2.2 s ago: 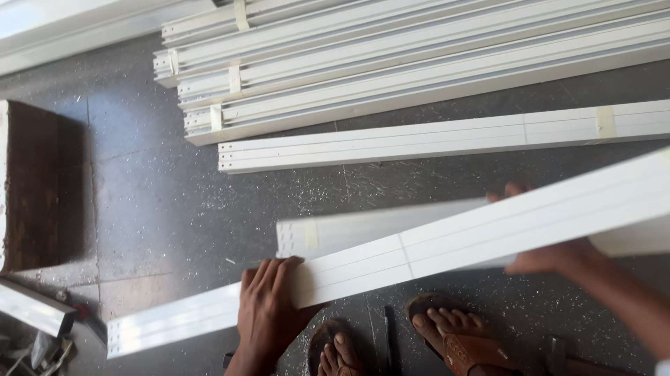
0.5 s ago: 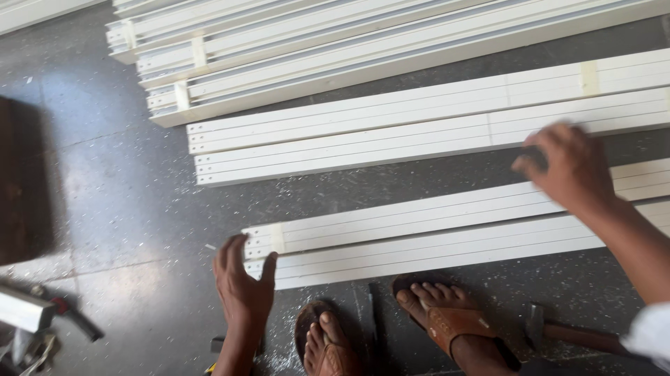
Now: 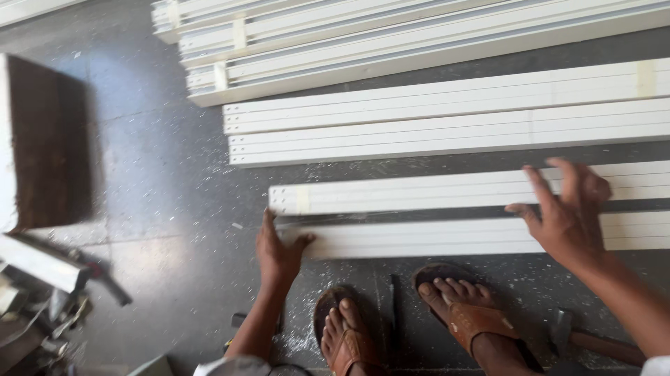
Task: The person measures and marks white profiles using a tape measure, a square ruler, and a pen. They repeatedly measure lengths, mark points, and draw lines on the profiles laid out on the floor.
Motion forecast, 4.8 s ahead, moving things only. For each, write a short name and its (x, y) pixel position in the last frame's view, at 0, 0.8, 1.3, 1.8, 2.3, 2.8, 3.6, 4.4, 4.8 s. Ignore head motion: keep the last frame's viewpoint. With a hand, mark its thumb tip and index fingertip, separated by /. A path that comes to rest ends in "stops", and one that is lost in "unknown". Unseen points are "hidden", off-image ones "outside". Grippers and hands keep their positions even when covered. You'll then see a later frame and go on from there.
taped white profile bundle: (513, 236) (488, 224) (423, 221) (397, 220) (379, 221) stops
yellow tape measure: (231, 346) (231, 346) (233, 346) (236, 350) (372, 320) (383, 318) (504, 289) (462, 262) (462, 261)
left hand: (313, 238)/(271, 210) (274, 271)/(258, 267) (247, 336)/(225, 334) (263, 345)/(216, 341) (376, 332)/(366, 292) (363, 331)/(352, 319) (258, 252)/(267, 254) (250, 238)/(255, 241) (251, 239)/(256, 242)
right hand: (507, 217)/(524, 171) (499, 248)/(504, 201) (465, 249)/(466, 202) (439, 271)/(445, 236) (381, 344)/(378, 290) (393, 330)/(372, 292) (486, 254)/(486, 245) (468, 253)/(474, 243) (469, 252)/(474, 243)

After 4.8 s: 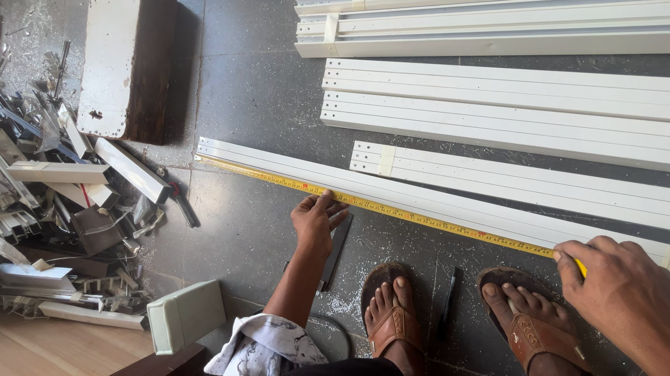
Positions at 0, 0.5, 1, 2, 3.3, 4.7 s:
yellow tape measure: (579, 267) (576, 263) outside outside outside (537, 248)
left hand: (327, 192)/(330, 196) (333, 192)/(333, 199) (323, 188)/(327, 191) (332, 180)/(330, 185) (325, 180)/(327, 188) (342, 200)/(344, 205)
right hand: (560, 265)/(566, 256) (560, 261)/(567, 258) (640, 287)/(640, 282) outside outside (505, 336)/(504, 295)

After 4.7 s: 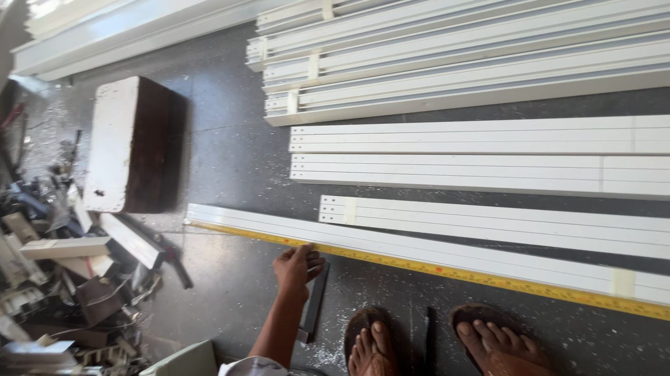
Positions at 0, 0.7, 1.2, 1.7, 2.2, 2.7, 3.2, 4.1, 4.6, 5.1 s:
yellow tape measure: (482, 279) outside outside outside outside outside outside (433, 263) stops
black marker pen: (429, 334) (429, 334) (429, 334) (429, 334) (429, 334) (429, 334) (429, 334) (429, 334) (458, 348) (485, 360)
left hand: (309, 245)/(312, 250) (290, 226)/(290, 229) (292, 227)/(293, 226) (291, 227)/(290, 226) (295, 227)/(292, 225) (290, 226)/(294, 226) (290, 231)/(289, 233) (429, 361)/(406, 354) (444, 373)/(449, 367) outside/(435, 368)
right hand: (468, 368)/(466, 326) outside outside outside outside outside outside (452, 372)/(460, 368) (449, 347)/(453, 352) (450, 346)/outside

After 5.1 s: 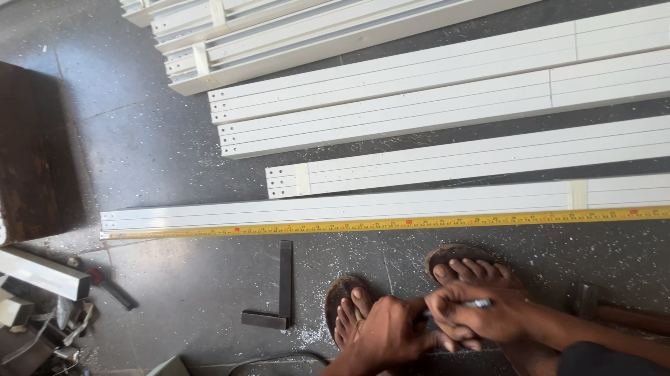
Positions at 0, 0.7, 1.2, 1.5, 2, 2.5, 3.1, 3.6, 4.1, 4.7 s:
black marker pen: (468, 304) (498, 236) (478, 218) (474, 217) (484, 222) (447, 276) (432, 229) (425, 222) (436, 203) (430, 215)
black pen cap: (424, 322) (348, 274) (357, 261) (363, 261) (358, 259) (356, 257) (360, 258) (360, 259) (354, 257) (354, 257)
left hand: (443, 335)/(422, 322) (359, 255)/(348, 269) (365, 247)/(359, 229) (371, 249)/(369, 226) (369, 247)/(365, 224) (365, 248)/(360, 224) (366, 248)/(366, 222) stops
right hand: (432, 300)/(456, 328) (456, 232)/(446, 234) (445, 217)/(444, 219) (442, 218)/(441, 215) (452, 221)/(452, 222) (423, 283)/(424, 279) (407, 235)/(412, 231) (401, 227)/(407, 227) (409, 211)/(413, 214) (404, 221)/(414, 225)

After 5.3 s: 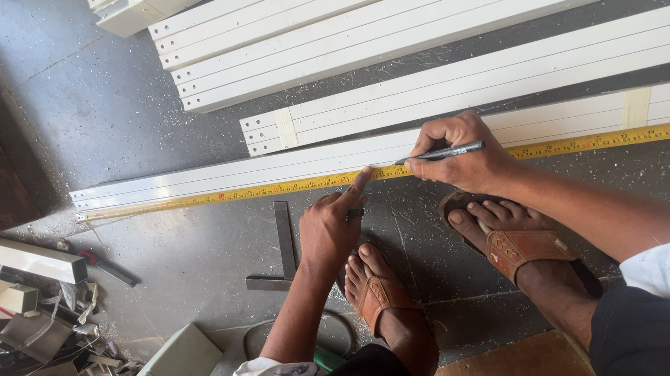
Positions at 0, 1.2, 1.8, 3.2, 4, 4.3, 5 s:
black pen cap: (355, 212) (286, 209) (281, 202) stops
left hand: (362, 201)/(368, 170) (303, 189)/(310, 205) (293, 180)/(311, 201) (297, 186)/(318, 203) stops
right hand: (409, 164)/(422, 166) (449, 229)/(469, 203) (451, 230)/(468, 205) (454, 228)/(469, 201) (451, 226)/(469, 202) (453, 227)/(469, 204) (466, 245)/(459, 208)

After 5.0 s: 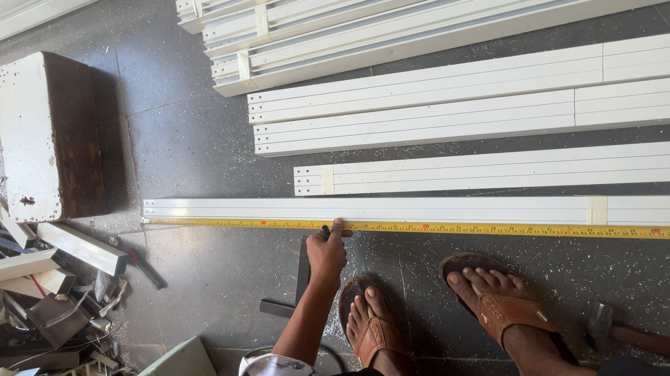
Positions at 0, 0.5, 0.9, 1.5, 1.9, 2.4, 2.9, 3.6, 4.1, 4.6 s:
yellow tape measure: (408, 227) (412, 230) (531, 230) (412, 310) (422, 305) (381, 281) (356, 231) (361, 233) (416, 295) (429, 308)
black marker pen: hidden hidden hidden outside outside outside hidden hidden hidden (501, 289)
black pen cap: (325, 231) (308, 242) (289, 244) (411, 288) (423, 285) hidden hidden hidden hidden hidden
left hand: (338, 221)/(350, 237) (325, 224)/(330, 234) (295, 213)/(323, 211) (427, 293)/(423, 297) (439, 294)/(436, 295) (397, 258)/(400, 262) (364, 220)/(366, 212) (358, 230)/(358, 222) (445, 299)/(430, 261) (428, 292)/(412, 291)
right hand: (463, 308)/(461, 276) (451, 291)/(466, 274) (501, 255)/(516, 240) outside outside outside (452, 292)/(457, 272) (451, 287)/(468, 270) (460, 302)/(443, 267) (462, 277)/(472, 275)

